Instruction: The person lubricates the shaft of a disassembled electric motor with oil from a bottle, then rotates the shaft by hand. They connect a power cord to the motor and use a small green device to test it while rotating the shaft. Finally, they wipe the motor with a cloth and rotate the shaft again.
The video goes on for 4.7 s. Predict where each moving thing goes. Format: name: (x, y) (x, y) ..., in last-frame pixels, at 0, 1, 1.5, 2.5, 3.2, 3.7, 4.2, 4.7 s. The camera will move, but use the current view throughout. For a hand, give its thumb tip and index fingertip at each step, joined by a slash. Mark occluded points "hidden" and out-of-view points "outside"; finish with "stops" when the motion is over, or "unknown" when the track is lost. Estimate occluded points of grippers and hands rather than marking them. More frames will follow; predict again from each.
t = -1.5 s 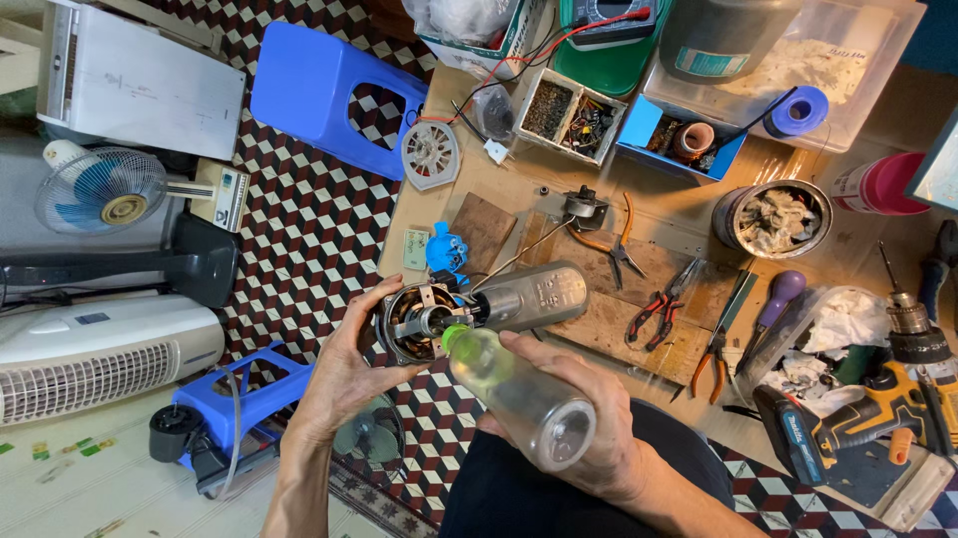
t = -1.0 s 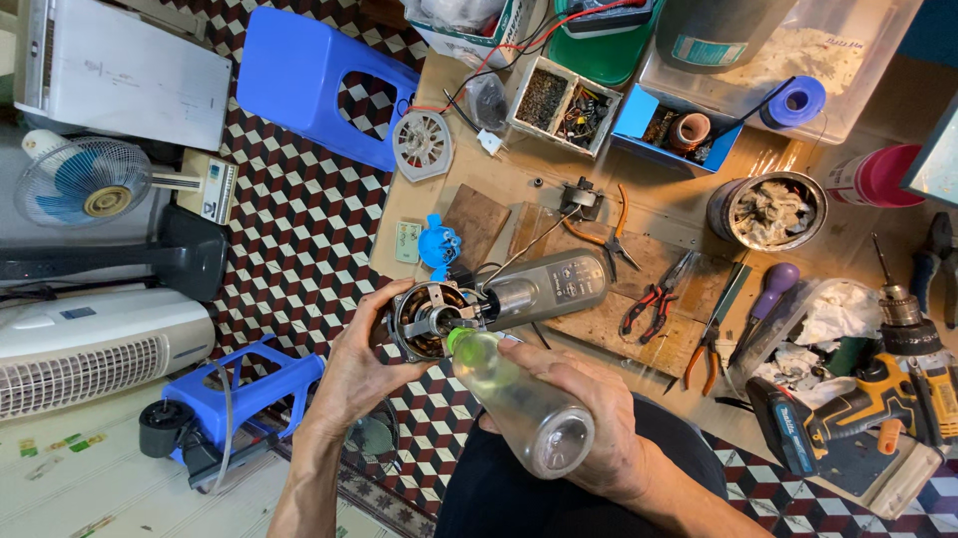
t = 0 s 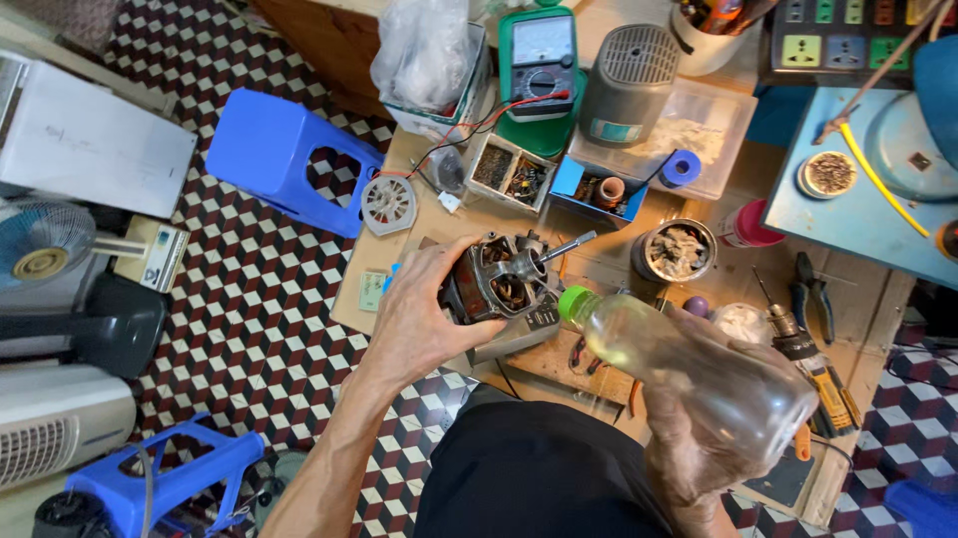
electric fan motor with grey bracket: (491, 281) (541, 270) (557, 269) (541, 270) (548, 265) (555, 265) (541, 272) (549, 258)
clear oil bottle with green cap: (689, 369) (650, 372) (646, 383) (663, 370) (653, 372) (648, 372) (659, 362) (802, 366)
left hand: (497, 328)/(478, 240) (565, 319)/(537, 223) (575, 316)/(549, 220) (557, 322)/(529, 221) (564, 314)/(534, 214) (573, 315)/(539, 218) (561, 321)/(523, 222) (567, 295)/(539, 208)
right hand: (639, 361)/(687, 345) (595, 378)/(656, 330) (586, 389)/(685, 356) (607, 387)/(723, 340) (592, 388)/(699, 345) (591, 381)/(683, 348) (610, 378)/(700, 328) (790, 376)/(808, 372)

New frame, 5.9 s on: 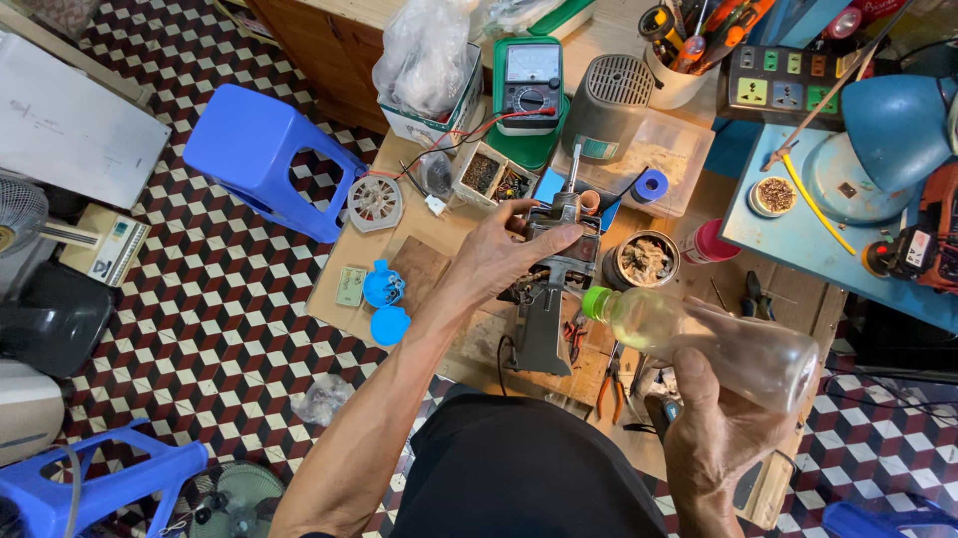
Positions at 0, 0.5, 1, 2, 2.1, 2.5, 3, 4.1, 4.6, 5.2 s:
electric fan motor with grey bracket: (558, 251) (550, 247) (540, 248) (500, 241) (497, 239) (486, 239) (484, 242) (474, 238) stops
clear oil bottle with green cap: (704, 344) (698, 341) (652, 336) (626, 256) (621, 250) (610, 237) (609, 239) (599, 228) (595, 227) (588, 229)
left hand: (570, 238)/(539, 209) (558, 224)/(534, 199) (549, 220)/(516, 197) (501, 202)/(472, 194) (494, 201)/(471, 195) (477, 202)/(457, 198) (474, 204)/(455, 200) (465, 203)/(445, 201) stops
right hand: (687, 349)/(742, 329) (682, 348)/(729, 330) (621, 353)/(695, 321) (599, 257)/(660, 238) (596, 253)/(654, 232) (584, 242)/(633, 218) (581, 243)/(630, 211) (572, 233)/(621, 202) (569, 233)/(615, 206) (561, 234)/(611, 208)

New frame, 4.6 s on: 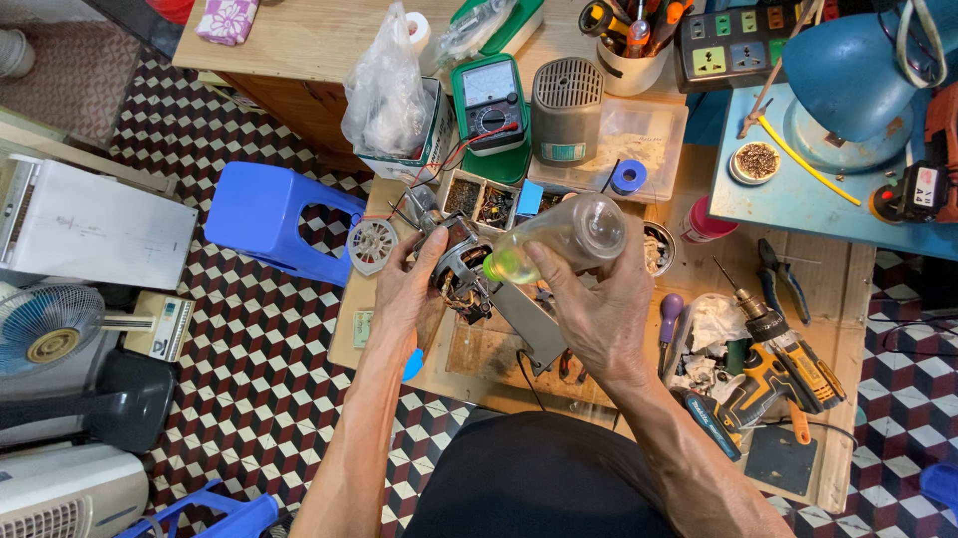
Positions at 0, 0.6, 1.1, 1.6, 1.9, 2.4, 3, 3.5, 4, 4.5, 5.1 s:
right hand: (531, 254)/(574, 217) (524, 256)/(569, 220) (525, 259)/(567, 220) (522, 258)/(565, 224) (521, 258)/(564, 222) (524, 255)/(567, 216) (515, 268)/(562, 209) (521, 258)/(562, 211) stops

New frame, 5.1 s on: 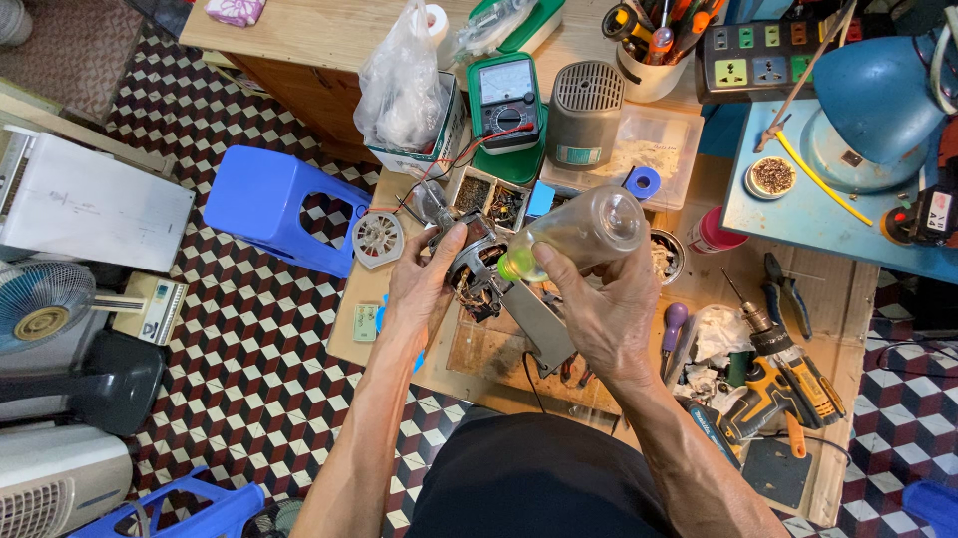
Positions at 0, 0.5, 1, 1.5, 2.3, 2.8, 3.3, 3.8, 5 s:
electric fan motor with grey bracket: (474, 265) (474, 265) (499, 257) (477, 269) (472, 288) (475, 287) (473, 284) (483, 270) (480, 273)
clear oil bottle with green cap: (576, 235) (576, 234) (635, 227) (589, 260) (576, 289) (587, 308) (579, 304) (621, 301) (607, 290)
left hand: (458, 235)/(441, 233) (455, 233)/(444, 230) (487, 233)/(460, 225) (458, 245)/(437, 231) (456, 275)/(432, 248) (461, 274)/(435, 248) (457, 269)/(433, 246) (463, 246)/(440, 232) (459, 248)/(439, 238)
right hand: (540, 255)/(581, 215) (544, 255)/(586, 213) (613, 236)/(650, 210) (564, 274)/(591, 245) (545, 313)/(577, 273) (548, 327)/(589, 285) (543, 331)/(559, 301) (592, 315)/(614, 280) (572, 309)/(588, 272)

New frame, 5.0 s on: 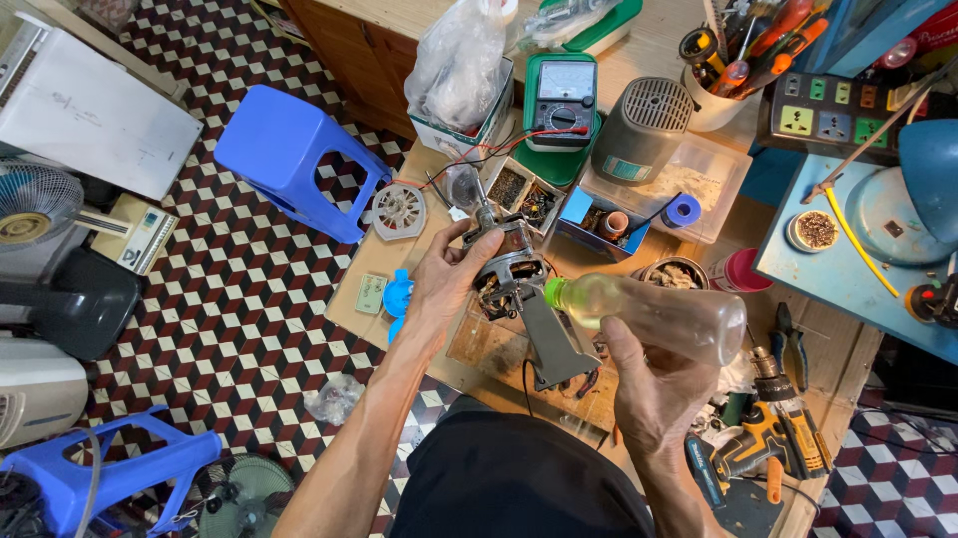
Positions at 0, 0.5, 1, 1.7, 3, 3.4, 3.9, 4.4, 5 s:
clear oil bottle with green cap: (651, 314) (644, 313) (629, 302) (643, 283) (642, 273) (638, 271) (637, 270) (639, 271) (644, 267)
left hand: (497, 240)/(470, 225) (494, 235)/(471, 222) (498, 231)/(470, 219) (514, 230)/(483, 217) (504, 224)/(475, 217) (504, 224)/(473, 216) (501, 221)/(474, 217) stops
right hand: (612, 325)/(633, 291) (601, 325)/(635, 292) (593, 313)/(640, 282) (609, 289)/(647, 264) (608, 279)/(645, 261) (607, 276)/(647, 254) (601, 274)/(633, 255) (605, 274)/(642, 253) (619, 273)/(661, 254)

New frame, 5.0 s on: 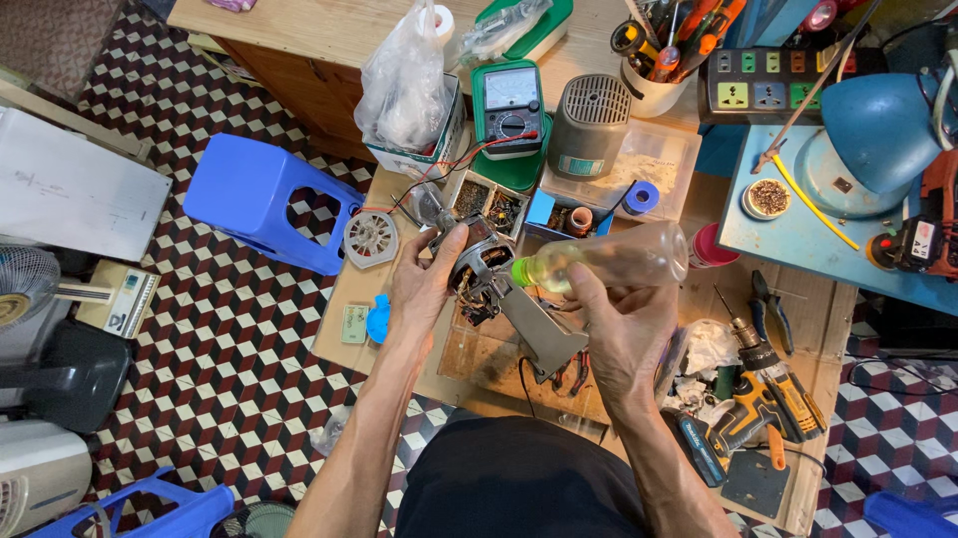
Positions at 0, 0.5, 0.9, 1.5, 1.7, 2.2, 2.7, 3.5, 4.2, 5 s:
electric fan motor with grey bracket: (477, 269) (458, 274) (454, 276) (454, 283) (465, 284) (471, 282) (466, 285) (458, 285) (468, 303) (531, 320)
clear oil bottle with green cap: (603, 260) (740, 337) (838, 255) (839, 220) (841, 218) (829, 223) (868, 194) (868, 204) (870, 231) (879, 234)
left hand: (459, 234)/(438, 234) (436, 234)/(430, 229) (429, 243)/(412, 239) (436, 256)/(410, 244) (448, 258)/(421, 241) (459, 257)/(430, 237) (453, 265)/(424, 243) (447, 264)/(418, 243) (478, 301)/(447, 258) (546, 379)/(538, 263)
right hand: (579, 270)/(618, 244) (762, 338)/(719, 330) (867, 216)/(806, 220) (845, 201)/(785, 192) (847, 207)/(799, 191) (843, 208)/(825, 192) (839, 222)/(819, 217) (801, 202)/(836, 231) (795, 218)/(862, 203) (615, 322)/(607, 304)

